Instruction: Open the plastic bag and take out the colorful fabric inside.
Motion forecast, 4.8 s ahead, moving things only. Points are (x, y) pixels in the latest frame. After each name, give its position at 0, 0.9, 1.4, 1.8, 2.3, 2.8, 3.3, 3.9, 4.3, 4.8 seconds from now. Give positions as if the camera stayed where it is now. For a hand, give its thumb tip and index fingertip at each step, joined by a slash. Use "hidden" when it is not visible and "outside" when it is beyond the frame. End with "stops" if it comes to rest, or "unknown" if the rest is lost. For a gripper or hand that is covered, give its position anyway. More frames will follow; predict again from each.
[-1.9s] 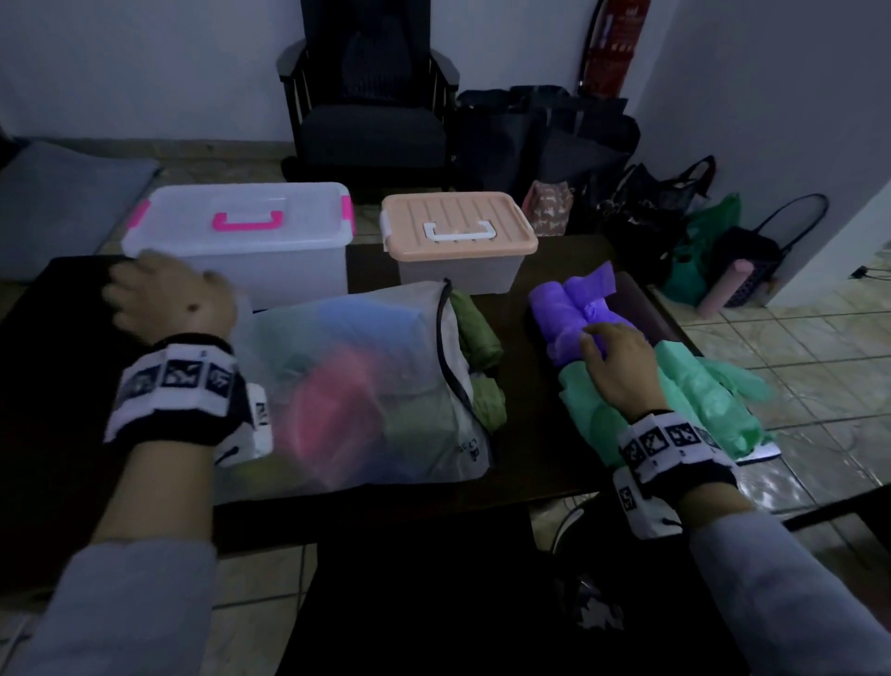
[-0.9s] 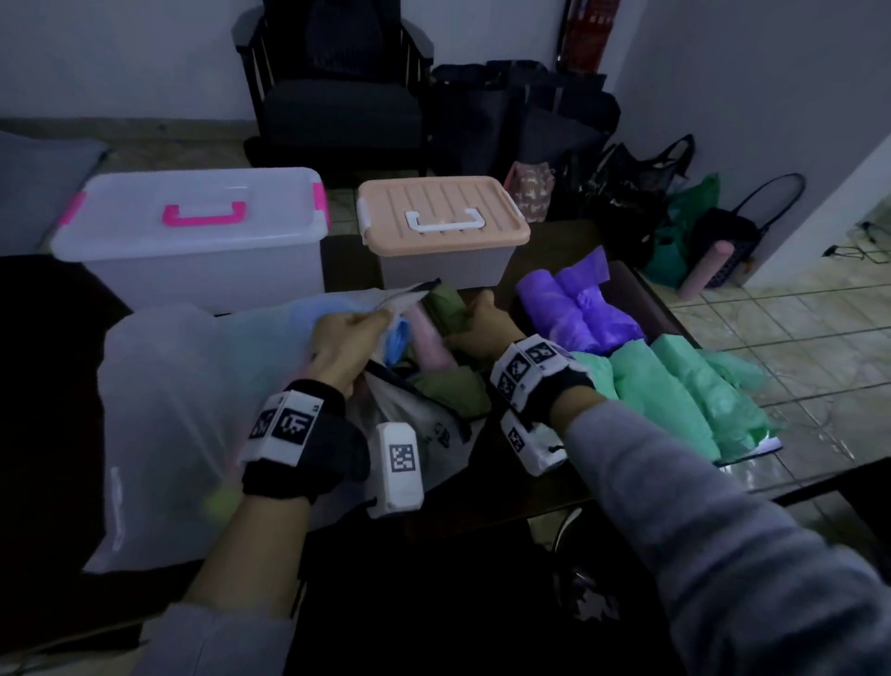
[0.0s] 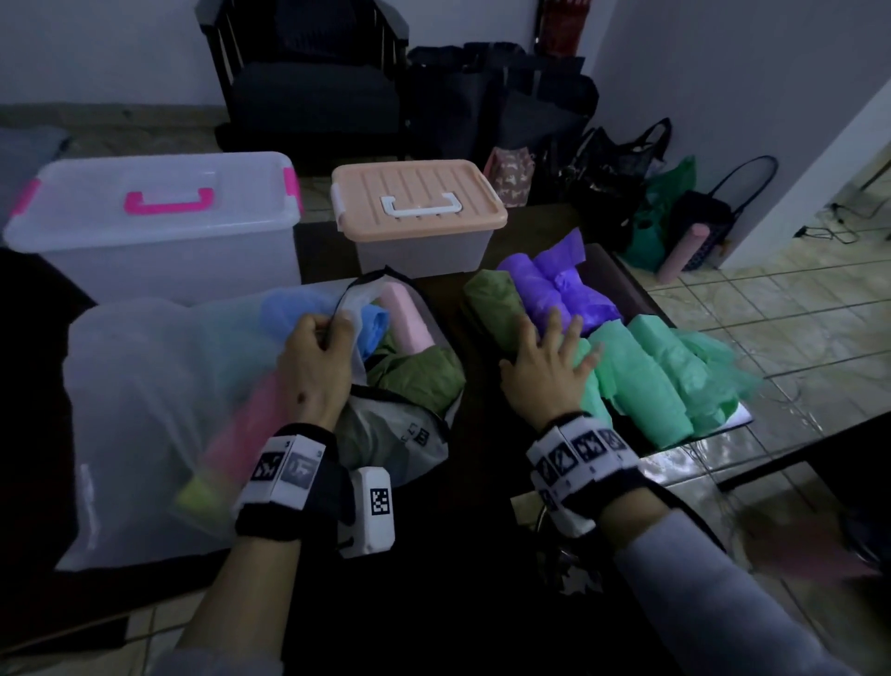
translucent plastic zip bag: (237, 411) (237, 410) (228, 412) (229, 407) (238, 417) (223, 396) (227, 407) (216, 403) stops
loose olive green fabric roll: (420, 376) (420, 376) (418, 411) (427, 389) (565, 363) (556, 393) (532, 400) stops
light blue fabric roll: (351, 321) (351, 321) (351, 321) (351, 321) (351, 321) (351, 321) (351, 321) (351, 321) (329, 325) (334, 334)
left hand: (343, 308)/(341, 330) (347, 314)/(344, 332) (359, 309)/(357, 327) (342, 302)/(354, 335) (353, 333)/(353, 360) (300, 286)/(304, 316) (305, 309)/(311, 339) (261, 312)/(287, 338) (253, 315)/(283, 335) (251, 319)/(280, 338)
right hand: (505, 359)/(525, 312) (410, 381)/(384, 331) (403, 462)/(404, 394) (411, 418)/(426, 406) (530, 363)/(579, 363) (520, 387)/(576, 391) (516, 381)/(556, 345) (379, 333)/(385, 301) (328, 341)/(358, 315) (340, 371)/(365, 325)

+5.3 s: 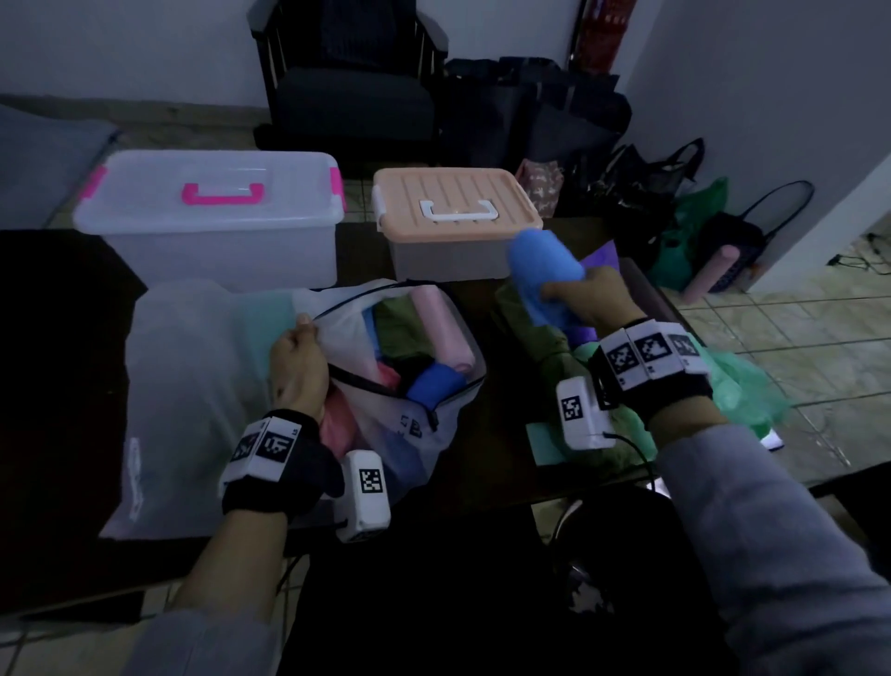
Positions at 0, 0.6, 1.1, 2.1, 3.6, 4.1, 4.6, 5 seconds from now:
light blue fabric roll: (544, 276) (555, 286) (560, 293) stops
dark blue fabric roll: (433, 387) (433, 387) (431, 393) (601, 295) (683, 387) stops
wide pale pink fabric roll: (441, 326) (441, 326) (441, 326) (441, 326) (441, 326) (436, 334) (497, 340) (608, 334)
left hand: (298, 310)/(321, 329) (312, 309)/(330, 324) (331, 316)/(342, 333) stops
right hand: (541, 290)/(571, 289) (538, 306)/(591, 300) (434, 380)/(441, 386) (645, 255)/(617, 252) (455, 326)/(450, 343) (423, 324)/(451, 335) (486, 335)/(507, 336) (612, 371)/(638, 332)

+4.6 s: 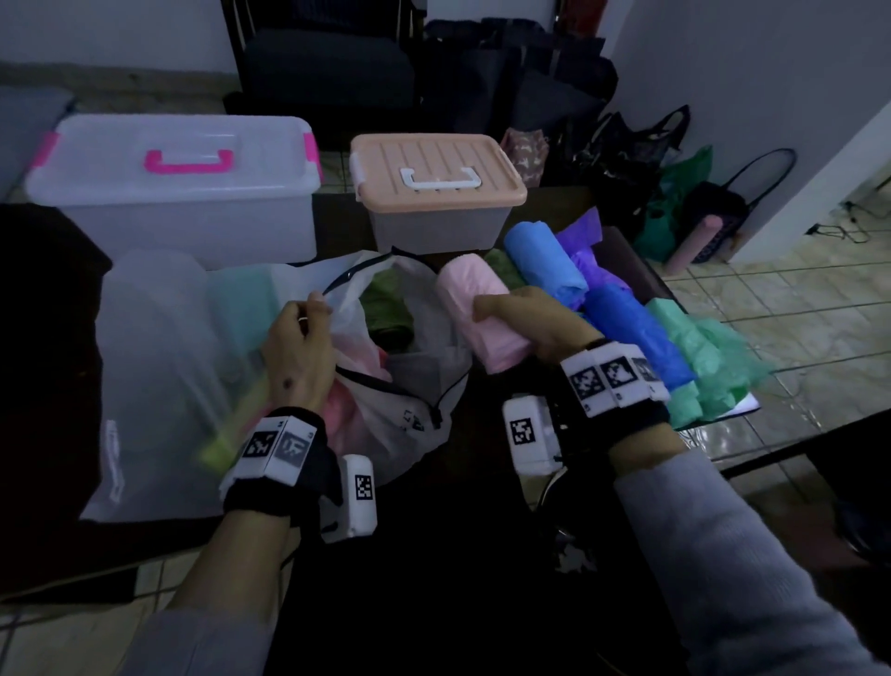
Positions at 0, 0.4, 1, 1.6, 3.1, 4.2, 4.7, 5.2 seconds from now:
translucent plastic zip bag: (248, 376) (248, 376) (244, 374) (240, 375) (269, 373) (331, 335) (365, 228) (278, 349)
wide pale pink fabric roll: (482, 309) (591, 302) (631, 353) (603, 339) stops
olive green fabric bundle: (386, 305) (386, 305) (386, 305) (377, 298) (477, 280) (487, 293) stops
left hand: (311, 289)/(324, 310) (312, 289)/(321, 310) (299, 288)/(307, 309) (290, 288)/(302, 310) (222, 294)/(233, 312) (239, 201)/(247, 260) (254, 1)/(303, 70) (52, 299)/(71, 308)
right hand: (471, 306)/(492, 307) (596, 339)/(622, 299) (542, 262)/(566, 252) (362, 304)/(387, 306) (465, 313)/(497, 271) (476, 304)/(488, 282) (486, 290)/(485, 284) (489, 282)/(490, 279)

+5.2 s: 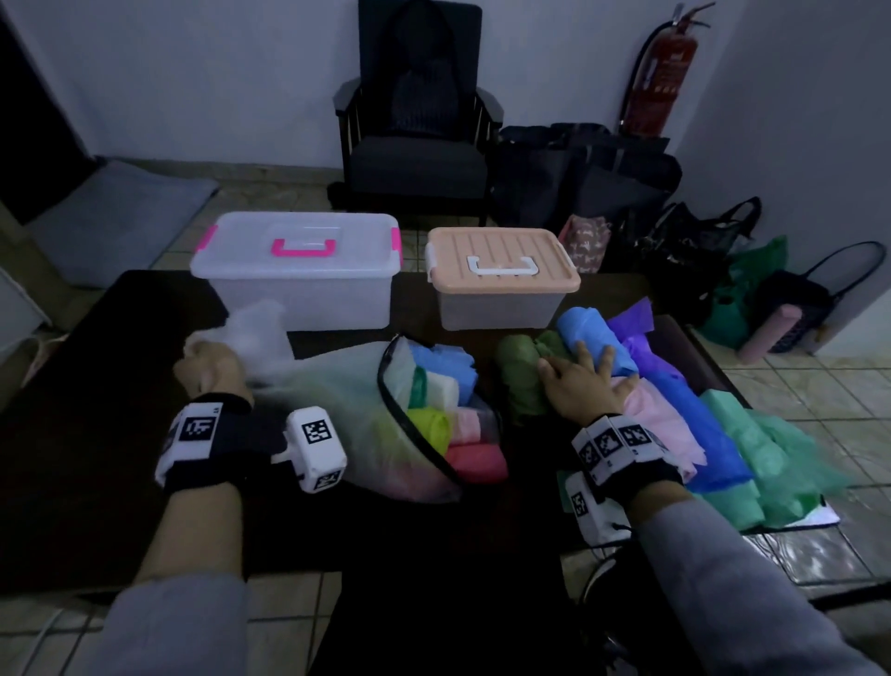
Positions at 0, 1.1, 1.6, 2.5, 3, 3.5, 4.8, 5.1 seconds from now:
translucent plastic zip bag: (348, 404) (278, 411) (263, 391) (267, 392) (266, 390) (271, 392) (258, 392) (276, 403)
coral red fabric roll: (471, 463) (459, 463) (420, 462) (510, 437) (522, 437) (529, 434) (564, 465) (564, 465)
lime yellow fabric roll: (418, 432) (418, 432) (418, 432) (418, 432) (418, 432) (418, 432) (376, 418) (409, 407)
left hand: (195, 350)/(203, 356) (364, 387)/(355, 405) (320, 360)/(320, 379) (326, 365)/(320, 380) (322, 363)/(314, 385) (324, 370)/(319, 386) (328, 364)/(337, 384) (341, 373)/(362, 381)
right hand: (539, 361)/(540, 357) (470, 478)/(449, 448) (431, 486)/(419, 433) (532, 447)/(537, 452) (535, 466)/(560, 443) (529, 468)/(544, 442) (356, 421)/(388, 408) (396, 398)/(416, 390)

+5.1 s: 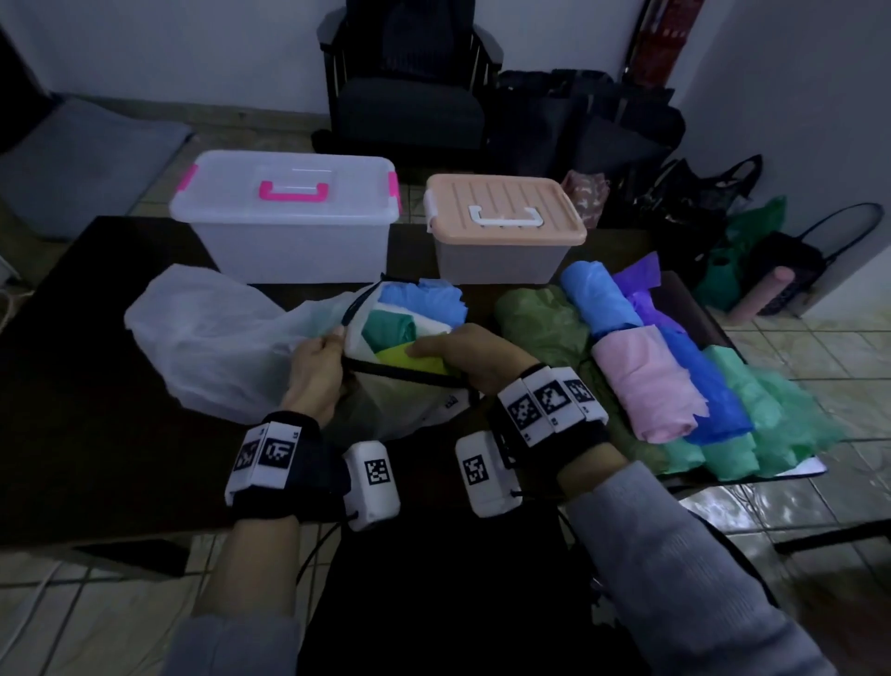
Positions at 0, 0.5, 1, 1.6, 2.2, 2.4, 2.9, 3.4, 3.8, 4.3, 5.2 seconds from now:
translucent plastic zip bag: (271, 355) (273, 368) (291, 356) (302, 362) (294, 356) (277, 355) (259, 359) (256, 360) (258, 361) (265, 360) (268, 363)
lime yellow fabric roll: (412, 360) (410, 363) (633, 228) (656, 287) (646, 282) stops
teal green fabric roll: (388, 330) (388, 330) (388, 330) (388, 330) (388, 330) (388, 330) (367, 338) (360, 344) (398, 335) (672, 276) (733, 354)
left hand: (339, 325)/(360, 334) (331, 326)/(344, 343) (346, 322)/(360, 338) (351, 327)/(357, 336) (354, 320)/(367, 334) (340, 296)/(352, 319) (304, 324)/(314, 341) (301, 323)/(310, 340) (304, 327)/(310, 342) (307, 328)/(312, 346) (309, 326)/(318, 348)
right hand: (398, 351)/(417, 344) (398, 348)/(427, 346) (639, 220)/(633, 231) (648, 281)/(676, 291) (632, 290)/(666, 283) (589, 274)/(606, 260) (368, 361)/(383, 323) (360, 368)/(380, 346) (405, 338)/(426, 318) (669, 291)/(665, 296) (746, 312)/(786, 329)

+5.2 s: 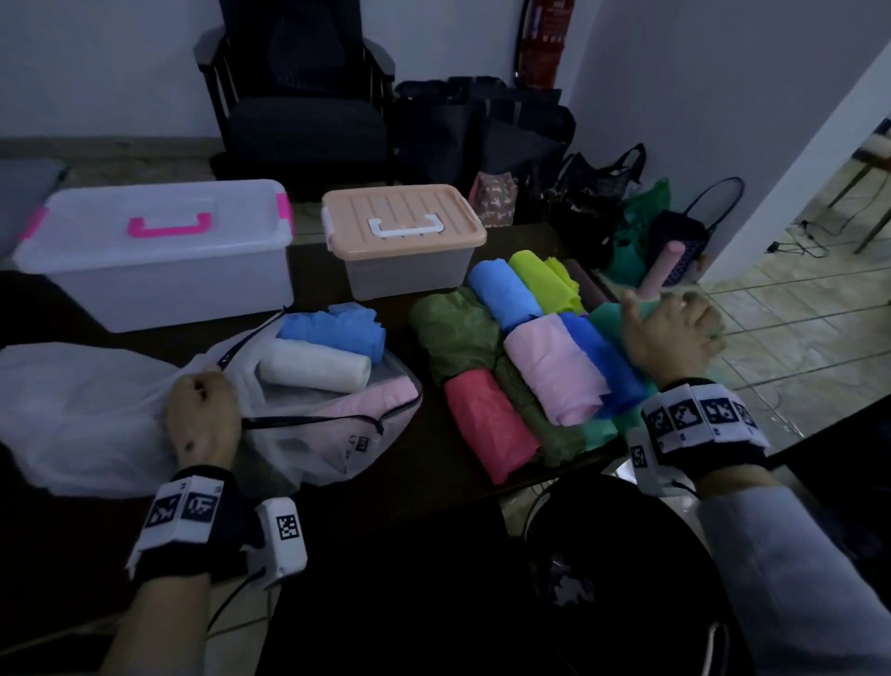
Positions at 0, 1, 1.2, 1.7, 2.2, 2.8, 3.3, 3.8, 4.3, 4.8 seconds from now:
teal green fabric roll: (626, 329) (646, 343) stops
slim pale pink fabric roll: (362, 408) (336, 429) (337, 430) (451, 256) (442, 291) (467, 310) stops
sky blue fabric roll: (334, 332) (334, 332) (334, 332) (334, 332) (334, 332) (321, 332) (365, 363) (450, 343) (476, 386) (480, 393)
left hand: (202, 367)/(220, 388) (238, 370)/(248, 394) (236, 370)/(245, 393) (238, 371)/(246, 398) (237, 370)/(245, 396) stops
right hand: (627, 290)/(665, 300) (357, 439)/(346, 396) (354, 436)/(344, 402) (451, 283)/(471, 254) (427, 298)/(460, 280) (335, 338)/(349, 328) (354, 357)/(375, 373) (440, 317)/(440, 334) (476, 389)/(501, 343) (485, 363)/(512, 353)

